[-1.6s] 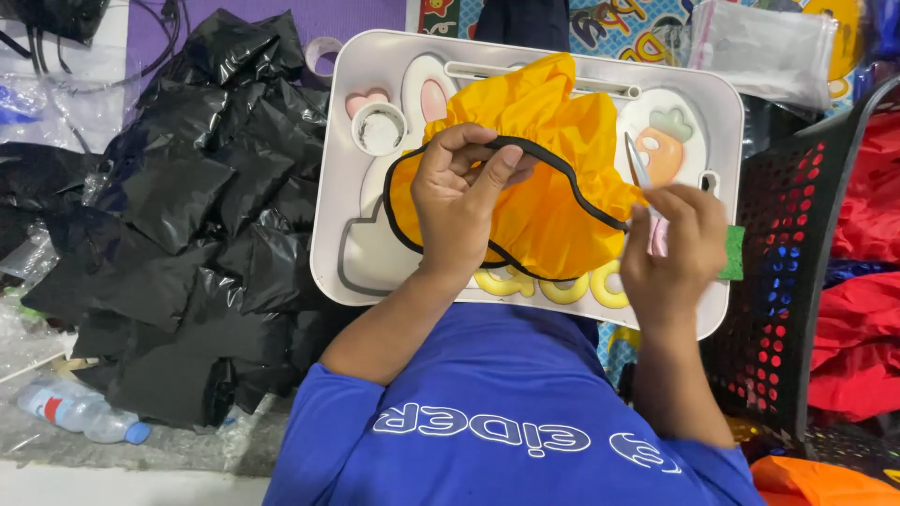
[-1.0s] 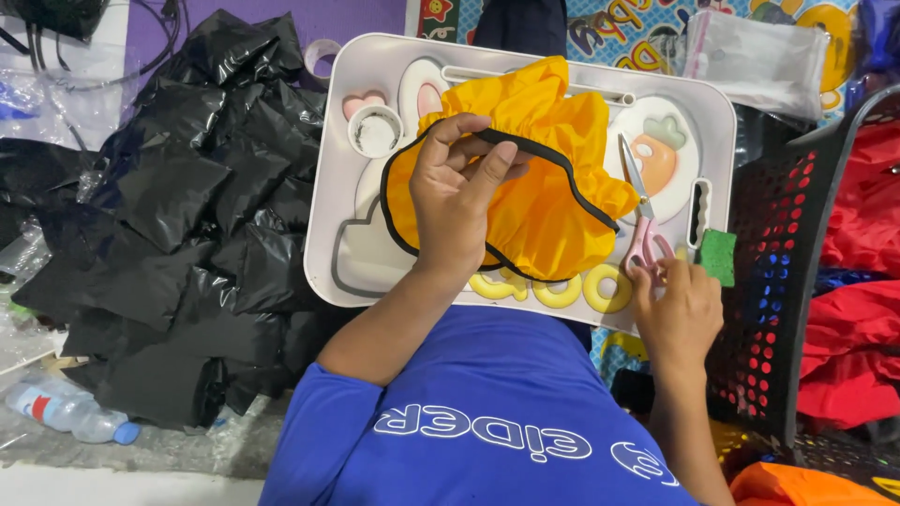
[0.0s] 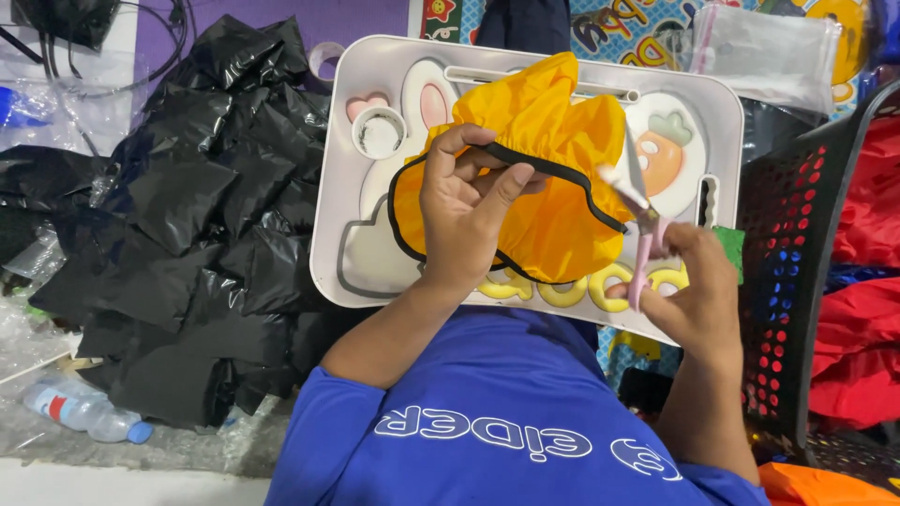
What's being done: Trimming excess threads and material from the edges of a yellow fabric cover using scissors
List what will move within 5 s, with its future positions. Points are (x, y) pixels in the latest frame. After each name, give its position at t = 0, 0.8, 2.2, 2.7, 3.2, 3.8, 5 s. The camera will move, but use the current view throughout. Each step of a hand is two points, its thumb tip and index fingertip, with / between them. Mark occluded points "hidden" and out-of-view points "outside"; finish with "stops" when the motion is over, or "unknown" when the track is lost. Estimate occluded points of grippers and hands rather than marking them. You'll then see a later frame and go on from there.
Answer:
yellow fabric cover with black trim: (532, 171) (534, 178) (538, 189) (546, 191) (544, 193) (531, 193) (540, 200)
pink-handled scissors: (648, 219) (629, 214) (659, 218) (649, 174) stops
left hand: (525, 170)/(492, 139) (525, 181)/(499, 147) (530, 177)/(515, 169) (557, 196)/(535, 190) (537, 201)/(550, 168) (535, 195)/(540, 190) (565, 189)/(570, 183)
right hand: (609, 292)/(659, 239) (663, 243)/(677, 249) (663, 266)/(678, 276) (632, 216)/(648, 217) (574, 199)/(590, 171) (575, 190)/(566, 187) (579, 171)/(596, 178)

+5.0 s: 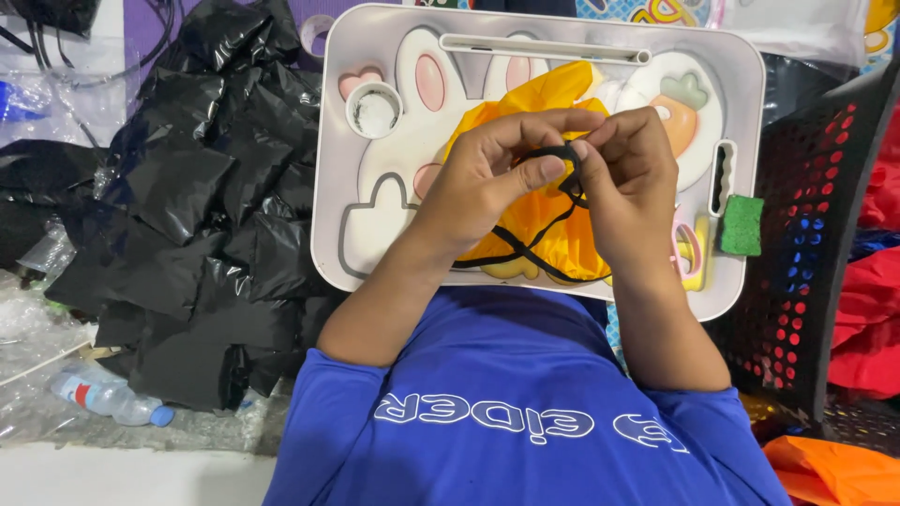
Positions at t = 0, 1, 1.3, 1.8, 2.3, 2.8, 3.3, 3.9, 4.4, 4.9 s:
yellow fabric cover with black trim: (537, 176) (549, 170) (553, 170) (550, 175) (552, 177) (544, 175) (534, 179) (518, 170) stops
pink-handled scissors: (681, 242) (681, 242) (681, 242) (681, 242) (700, 204) (680, 197) hidden (662, 251) (637, 245) (671, 233)
left hand: (563, 162)/(568, 156) (567, 151)/(571, 146) (567, 150)/(576, 143) (547, 149)/(550, 130) (547, 148)/(541, 125) (537, 134)/(541, 127) (539, 141)/(535, 120) (556, 147)/(550, 132) (550, 154)/(545, 141) (549, 154)/(542, 139)
right hand: (579, 142)/(598, 149) (596, 130)/(591, 142) (598, 127)/(596, 142) (719, 236)/(737, 230) (665, 253)/(684, 247) (644, 252)/(674, 250) (708, 253)/(720, 238) (615, 271)/(676, 276) (613, 263)/(666, 281) (622, 270)/(664, 264)

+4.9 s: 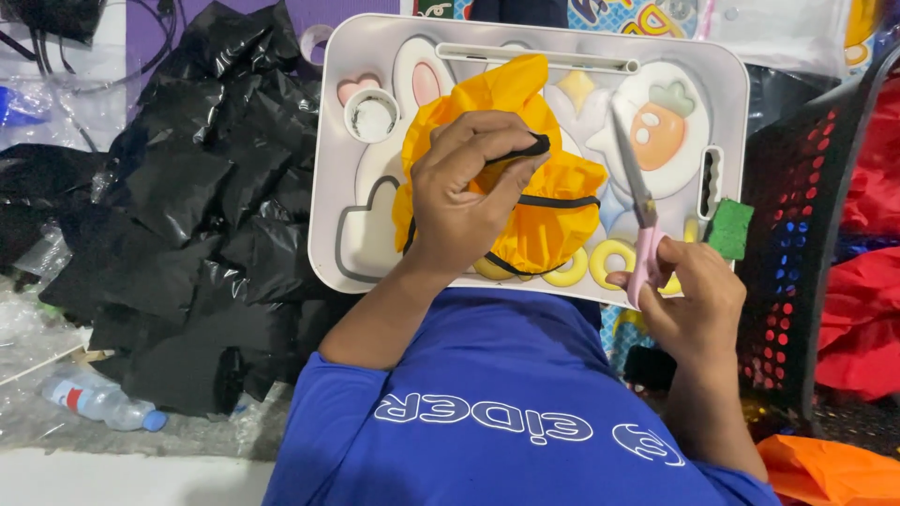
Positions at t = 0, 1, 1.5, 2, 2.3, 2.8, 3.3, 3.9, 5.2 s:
yellow fabric cover with black trim: (513, 169) (521, 170) (532, 191) (533, 194) (532, 194) (535, 197) (534, 203) (530, 199) (519, 195)
pink-handled scissors: (645, 211) (613, 209) (615, 219) (606, 214) (617, 208) (641, 210) (625, 214) (628, 209) (611, 217)
left hand: (542, 158)/(535, 144) (544, 150)/(544, 136) (524, 143)/(529, 135) (531, 156)/(537, 134) (532, 156)/(538, 137) (520, 145)/(526, 120) (517, 131)/(519, 127) (517, 124)/(519, 114) (520, 151)/(522, 129)
right hand: (615, 272)/(654, 266) (640, 265)/(637, 258) (589, 293)/(620, 253) (604, 273)/(646, 276) (645, 265)/(661, 260) (604, 288)/(653, 262) (599, 281)/(632, 254) (596, 288)/(629, 247) (607, 288)/(661, 288)

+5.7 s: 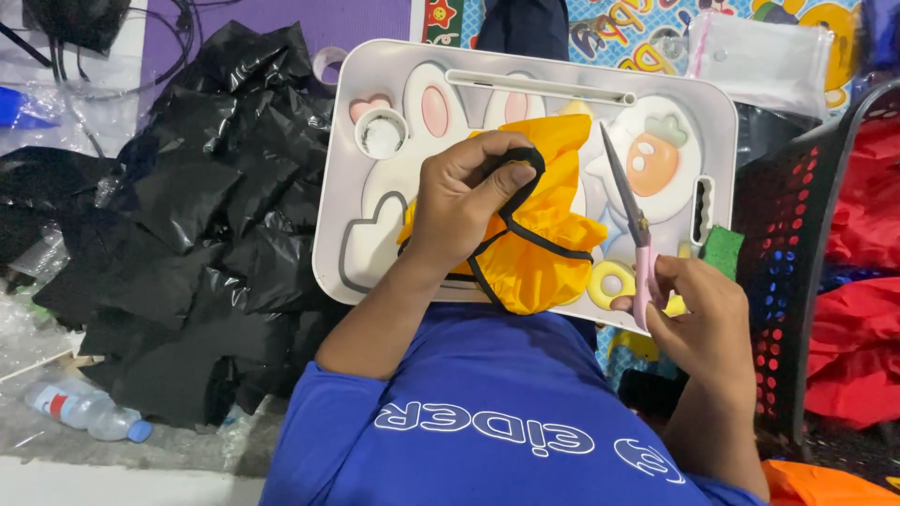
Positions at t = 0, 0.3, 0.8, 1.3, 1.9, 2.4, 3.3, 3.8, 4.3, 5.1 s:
pink-handled scissors: (640, 228) (630, 237) (611, 240) (612, 239) (613, 240) (613, 236) (640, 227) (627, 231) (625, 231) (612, 218)
left hand: (527, 170)/(527, 147) (529, 167)/(536, 149) (532, 171)/(537, 155) (533, 172)/(538, 155) (531, 173)/(538, 158) (529, 174)/(534, 153) (534, 174)/(531, 139) (529, 155)/(532, 143) (513, 138)/(526, 132) (518, 157)/(522, 134)
right hand: (624, 294)/(647, 280) (605, 317)/(642, 288) (613, 299)/(641, 292) (608, 301)/(643, 288) (603, 303)/(640, 287) (640, 290)/(650, 291) (605, 300)/(650, 287) (598, 309)/(639, 291) (598, 305)/(631, 271) (633, 262)/(644, 274)

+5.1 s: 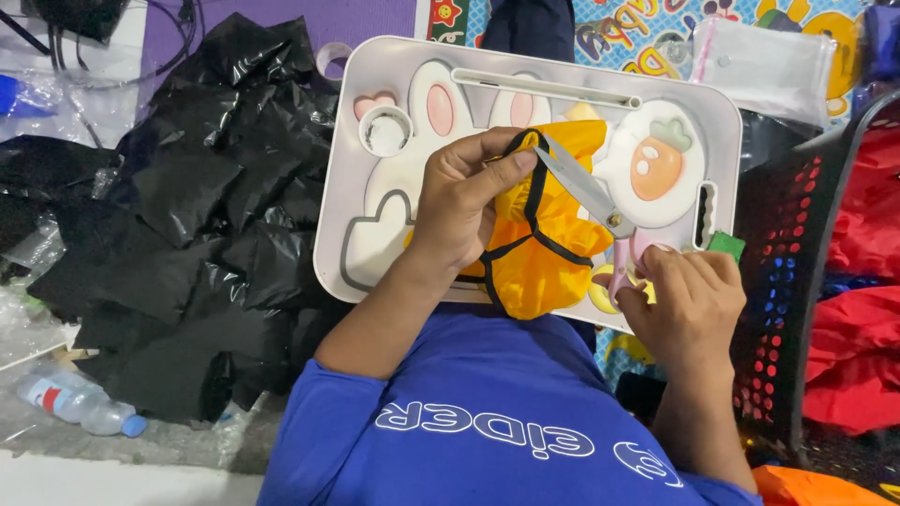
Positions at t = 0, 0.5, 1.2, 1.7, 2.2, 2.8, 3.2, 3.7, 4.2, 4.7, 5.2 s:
yellow fabric cover with black trim: (540, 219) (539, 218) (531, 214) (525, 208) (520, 201) (524, 201) (527, 202) (543, 199) (540, 197) (541, 196) (530, 199)
pink-handled scissors: (617, 222) (629, 220) (622, 237) (617, 242) (648, 243) (668, 208) (661, 218) (667, 161) stops
left hand: (527, 159)/(532, 136) (527, 163)/(532, 138) (533, 161)/(538, 149) (530, 174)/(540, 159) (536, 178)/(541, 165) (531, 179)/(533, 165) (529, 170)/(549, 153) (558, 185)/(566, 191) (535, 184)/(530, 208) (506, 168)/(505, 185) (509, 160)/(503, 154)
right hand: (637, 267)/(649, 279) (614, 258)/(655, 285) (601, 294)/(634, 278) (604, 298)/(649, 298) (618, 305)/(667, 298) (653, 267)/(683, 263) (659, 275)/(677, 289) (627, 216)/(637, 201) (606, 192)/(601, 206) (612, 193)/(610, 205) (581, 171)/(574, 165)

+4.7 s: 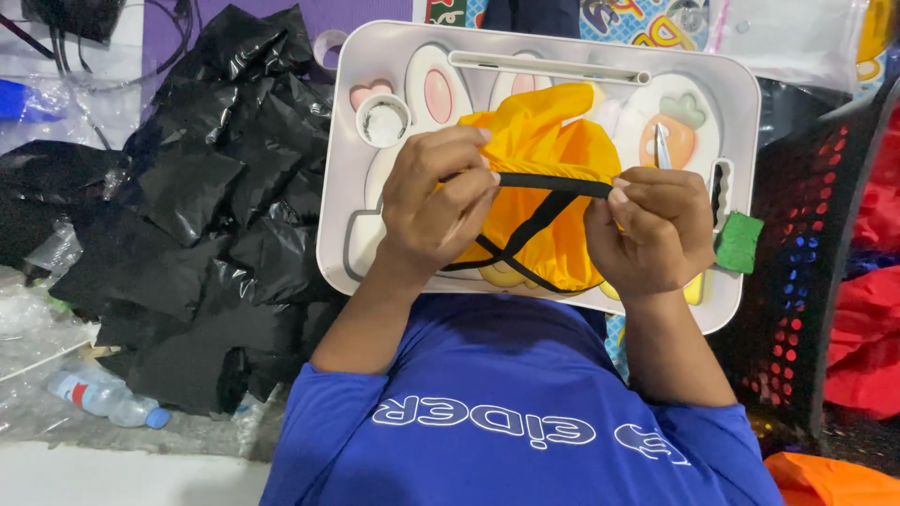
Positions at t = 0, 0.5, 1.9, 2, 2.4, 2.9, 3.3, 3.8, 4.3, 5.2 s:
yellow fabric cover with black trim: (537, 190) (526, 194) (503, 202) (503, 202) (508, 201) (533, 192) (543, 155) (528, 181) (537, 181) (546, 177)
left hand: (498, 163)/(498, 181) (500, 155)/(494, 149) (448, 155)/(449, 159) (457, 156)/(459, 157) (471, 155)/(488, 148) (456, 148)/(458, 167) (411, 165)/(412, 194) (412, 160)/(417, 181) (447, 164)/(442, 191) (488, 167)/(493, 194)
right hand: (615, 183)/(613, 196) (579, 162)/(573, 155) (652, 156)/(649, 155) (652, 157)/(642, 154) (623, 161)/(613, 160) (661, 160)/(654, 171) (695, 175)/(699, 198) (620, 193)/(649, 182) (681, 181)/(673, 198) (586, 197)/(599, 202)

